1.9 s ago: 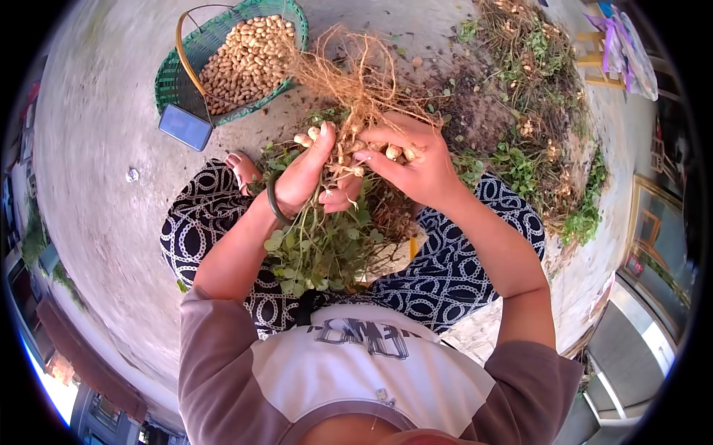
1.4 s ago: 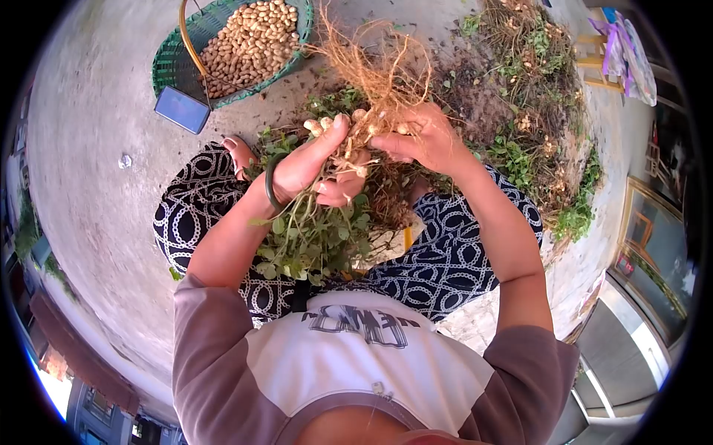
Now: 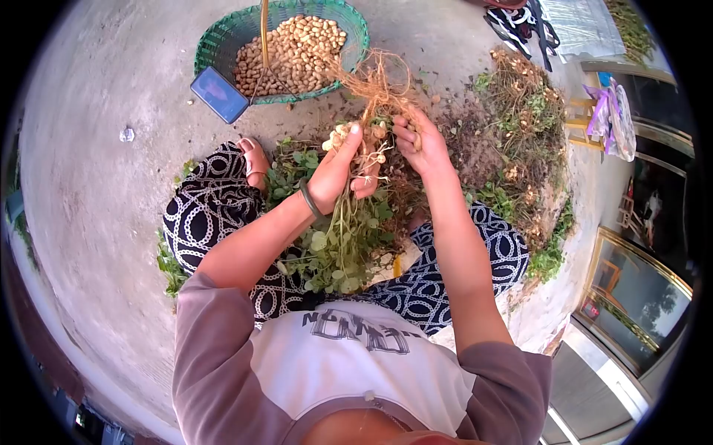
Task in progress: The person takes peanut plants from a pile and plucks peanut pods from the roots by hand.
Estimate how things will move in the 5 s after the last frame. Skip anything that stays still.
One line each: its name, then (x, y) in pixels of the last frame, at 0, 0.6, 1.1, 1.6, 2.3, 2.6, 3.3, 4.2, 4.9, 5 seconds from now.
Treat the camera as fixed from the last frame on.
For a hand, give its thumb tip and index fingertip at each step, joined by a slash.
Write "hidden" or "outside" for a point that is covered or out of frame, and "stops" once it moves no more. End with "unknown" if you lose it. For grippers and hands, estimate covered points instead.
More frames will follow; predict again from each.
leafy peanut plant with long spreading roots: (356, 172) (328, 157) (346, 144) (358, 159) (377, 195) (389, 197) (387, 192) (387, 186) stops
left hand: (355, 122)/(373, 163) (333, 124)/(337, 155) (341, 119)/(356, 157) (365, 132)/(365, 164) (382, 141)/(416, 179) (401, 153)/(423, 182) (396, 153)/(405, 166) (408, 168)/(412, 161) stops
right hand: (412, 108)/(403, 111) (364, 86)/(365, 94) (354, 126)/(358, 127) (413, 116)/(408, 120) (404, 189)/(408, 169) (399, 193)/(414, 173) (407, 194)/(410, 174) (417, 176)/(418, 163) (414, 172)/(411, 164) (413, 171)/(408, 161)

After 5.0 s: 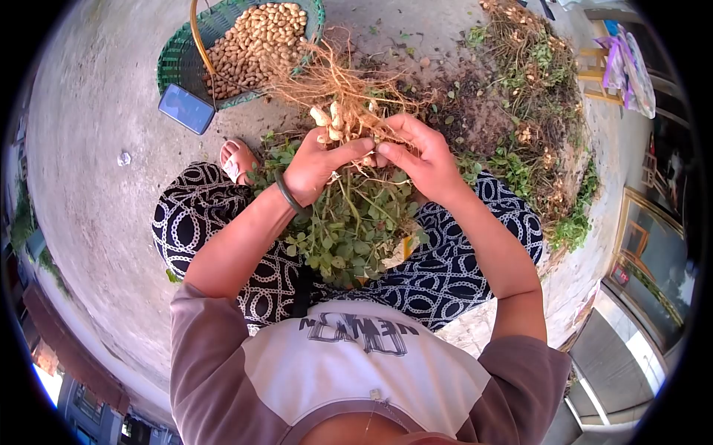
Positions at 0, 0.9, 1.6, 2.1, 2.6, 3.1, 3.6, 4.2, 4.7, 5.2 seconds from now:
left hand: (368, 141)/(376, 136) (359, 145)/(371, 144) (370, 138)/(373, 129) (375, 143)/(374, 131) (374, 139)/(370, 130) (371, 136)/(378, 132) (379, 141)/(376, 127) (371, 134)/(375, 132) (355, 121)/(368, 132) (367, 131)/(373, 128)
right hand: (383, 143)/(377, 133) (407, 125)/(406, 117) (387, 148)/(397, 126) (386, 147)/(394, 127) (390, 145)/(391, 129) (395, 125)/(388, 117) (379, 149)/(381, 128) (375, 142)/(374, 130) (379, 147)/(379, 136) (382, 149)/(394, 132)

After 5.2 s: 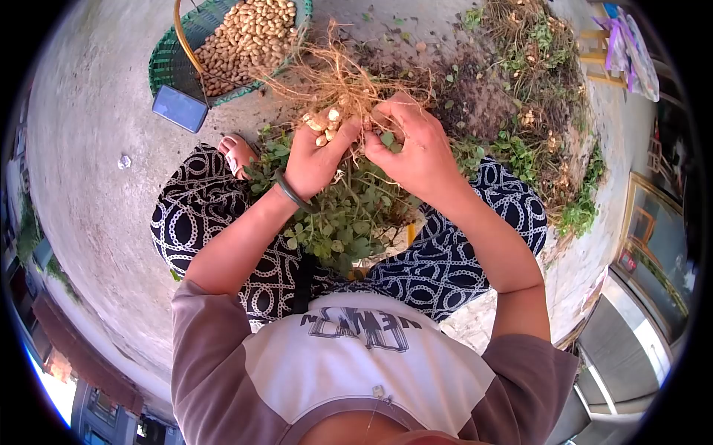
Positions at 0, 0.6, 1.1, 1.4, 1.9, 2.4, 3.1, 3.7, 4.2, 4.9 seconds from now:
leafy peanut plant with long spreading roots: (349, 158) (342, 156) (331, 154) (339, 157) (345, 156) (330, 155) (334, 158) (329, 158) (341, 183) (349, 207)
handful of pale peanut pods: hidden hidden hidden hidden (425, 122) (419, 88) (395, 129) (398, 110) (393, 136) (393, 136)
left hand: (354, 119)/(361, 115) (361, 126)/(363, 117) (340, 111)/(346, 102) (323, 101)/(338, 125) (345, 117)/(361, 128) (341, 115)/(348, 109) (350, 121)/(353, 112) (341, 114)/(354, 117) (352, 158)/(356, 181) (384, 213)/(396, 196)
right hand: (371, 137)/(382, 119) (374, 133)/(385, 115) (376, 152)/(366, 136) (478, 399)/(458, 401) (385, 119)/(387, 112) (397, 88)/(405, 81) (370, 131)/(371, 122) (396, 106)/(388, 112) (361, 143)/(355, 142) (353, 161)/(349, 157)

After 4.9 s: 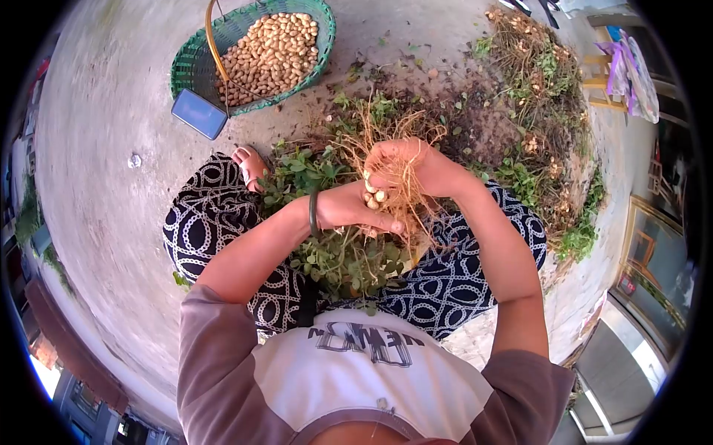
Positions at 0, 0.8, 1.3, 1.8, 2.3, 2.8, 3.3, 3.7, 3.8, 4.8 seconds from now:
leafy peanut plant with long spreading roots: (365, 222) (361, 184) (365, 189) (367, 190) (372, 193) (371, 192) (371, 192) (370, 186) (371, 187) (346, 190)
handful of pale peanut pods: (412, 158) (412, 159) (411, 158) (413, 168) (425, 155) (423, 150) (406, 186) (429, 167) (420, 155) (432, 158)
left hand: (399, 230)/(409, 215) (381, 170)/(363, 144) (385, 187)/(383, 147) (376, 163)/(370, 153) (385, 170)/(372, 159) (378, 170)/(366, 157) (379, 171)/(365, 164) (389, 163)/(374, 154) (389, 167)/(375, 156) (344, 152)/(365, 154)
right hand: (373, 180)/(368, 176) (383, 154)/(372, 132) (387, 157)/(380, 147) (385, 165)/(378, 160) (400, 144)/(391, 140) (412, 134)/(403, 137) (382, 198)/(383, 189) (413, 151)/(403, 151) (393, 155)/(390, 143) (408, 158)/(400, 159)

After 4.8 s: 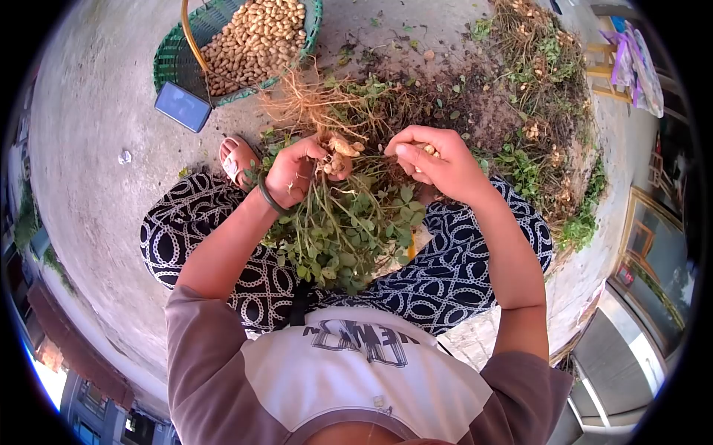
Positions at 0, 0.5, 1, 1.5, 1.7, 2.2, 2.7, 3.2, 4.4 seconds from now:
leafy peanut plant with dense bushy roots: (524, 161) (524, 161) (524, 161) (529, 168) (530, 169) (532, 171) (540, 161) (387, 120) (349, 161)
handful of pale peanut pods: (427, 154) (390, 163) (406, 147) outside hidden hidden hidden hidden hidden
left hand: (322, 147)/(348, 149) (323, 149)/(339, 159) (346, 151)/(353, 151) (358, 241)/(364, 186) (325, 238)/(340, 194) (353, 221)/(365, 181) (418, 191)/(422, 153) (391, 102)/(372, 107) (365, 129)/(376, 114)
right hand: (398, 153)/(389, 153) (367, 169)/(366, 160) (383, 141)/(377, 138) outside (376, 7)/outside (537, 175)/(547, 180) (559, 170)/(555, 177) (423, 168)/(428, 162) (403, 131)/(414, 125)

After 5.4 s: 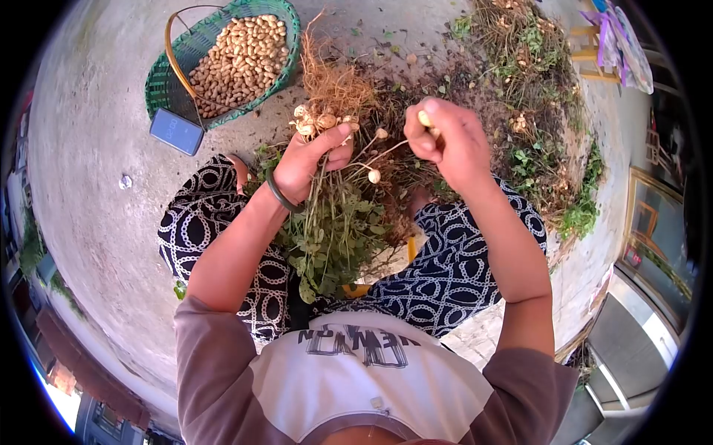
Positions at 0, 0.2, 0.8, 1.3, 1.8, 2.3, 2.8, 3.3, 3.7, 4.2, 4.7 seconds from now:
leafy peanut plant with dense bushy roots: (329, 169) (324, 170) (335, 173) (330, 174) (329, 174) (344, 180) (334, 194) (344, 194) (330, 172) (335, 177) (330, 169)
handful of pale peanut pods: (427, 120) (439, 112) (409, 136) (382, 158) (433, 139) (405, 155) (415, 157) (425, 159) (433, 162) (393, 150) hidden
left hand: (345, 126)/(344, 137) (336, 127)/(332, 150) (362, 132)/(368, 141) (351, 121)/(358, 132) (326, 113)/(353, 151) (323, 118)/(362, 167) (302, 119)/(320, 185) (359, 160)/(374, 194) (362, 138)/(360, 132) (358, 146)/(354, 135) (362, 138)/(359, 127)
right hand: (426, 108)/(413, 134) (443, 91)/(422, 101) (380, 126)/(386, 150) (362, 162)/(363, 137) (423, 110)/(406, 126) (369, 150)/(371, 136) (389, 129)/(383, 119) (391, 175)/(390, 183) (413, 135)/(403, 145) (360, 151)/(359, 130) (407, 103)/(390, 93)

